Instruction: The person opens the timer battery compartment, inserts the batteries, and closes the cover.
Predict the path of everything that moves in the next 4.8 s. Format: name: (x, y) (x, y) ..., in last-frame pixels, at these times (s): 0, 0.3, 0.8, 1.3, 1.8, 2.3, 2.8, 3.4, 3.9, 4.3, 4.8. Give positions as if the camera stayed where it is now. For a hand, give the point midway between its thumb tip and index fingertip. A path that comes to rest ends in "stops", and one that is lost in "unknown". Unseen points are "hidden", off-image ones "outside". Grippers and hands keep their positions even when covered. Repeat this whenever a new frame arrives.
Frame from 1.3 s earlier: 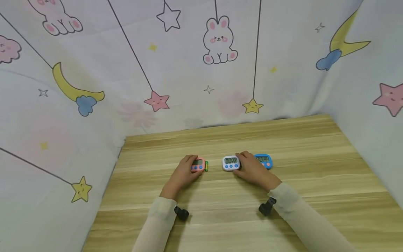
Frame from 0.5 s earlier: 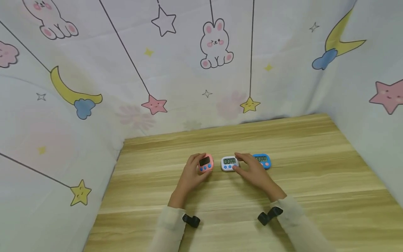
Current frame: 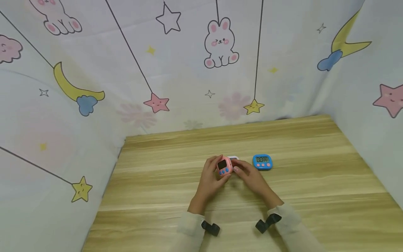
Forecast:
pink digital timer: (224, 167) (229, 168) (231, 167) (231, 167) (229, 171) (229, 172) (229, 173) stops
right hand: (229, 163) (227, 166) (227, 165) (226, 167) (224, 170) (224, 172) (225, 170) (228, 167) stops

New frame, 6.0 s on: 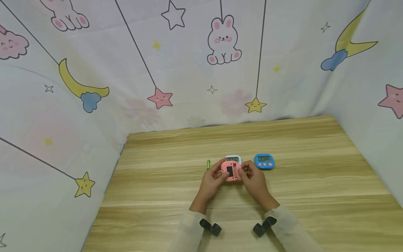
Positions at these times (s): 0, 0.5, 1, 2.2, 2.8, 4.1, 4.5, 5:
pink digital timer: (230, 171) (225, 168) (215, 164) (198, 160) (194, 159) (195, 159) (196, 158) (198, 159)
pink battery cover: (239, 172) (235, 175) (227, 188) (225, 190) stops
left hand: (224, 165) (218, 162) (208, 158) (191, 156) (186, 155) (188, 155) (189, 155) (191, 155)
right hand: (235, 168) (232, 170) (221, 183) (221, 184) (212, 175) (205, 165) (206, 166) (209, 167)

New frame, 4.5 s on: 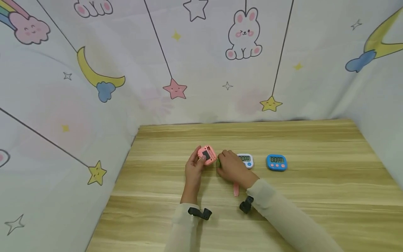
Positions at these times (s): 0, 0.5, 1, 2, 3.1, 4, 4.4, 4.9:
pink digital timer: (207, 155) (209, 156) (215, 159) (220, 166) (221, 166) (223, 167) (223, 167) (226, 169)
green battery: (219, 162) (223, 164) (229, 167) (227, 166) (226, 166) (227, 166) (228, 167) (231, 169)
left hand: (199, 150) (202, 151) (208, 154) (215, 158) (215, 158) (217, 159) (217, 160) (220, 161)
right hand: (216, 163) (219, 164) (225, 167) (223, 166) (223, 166) (224, 165) (224, 166) (227, 166)

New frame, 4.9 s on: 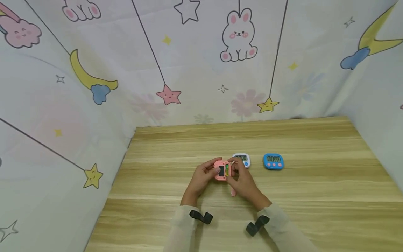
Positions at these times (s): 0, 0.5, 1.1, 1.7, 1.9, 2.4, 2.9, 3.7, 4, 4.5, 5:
pink battery cover: (233, 192) (233, 192) (233, 192) (231, 193) (230, 193) (231, 195) (231, 192) (231, 177) (226, 173) stops
right hand: (224, 168) (223, 169) (229, 184) (227, 190) (227, 190) (227, 192) (227, 189) (228, 173) (224, 170) (220, 170) (219, 170)

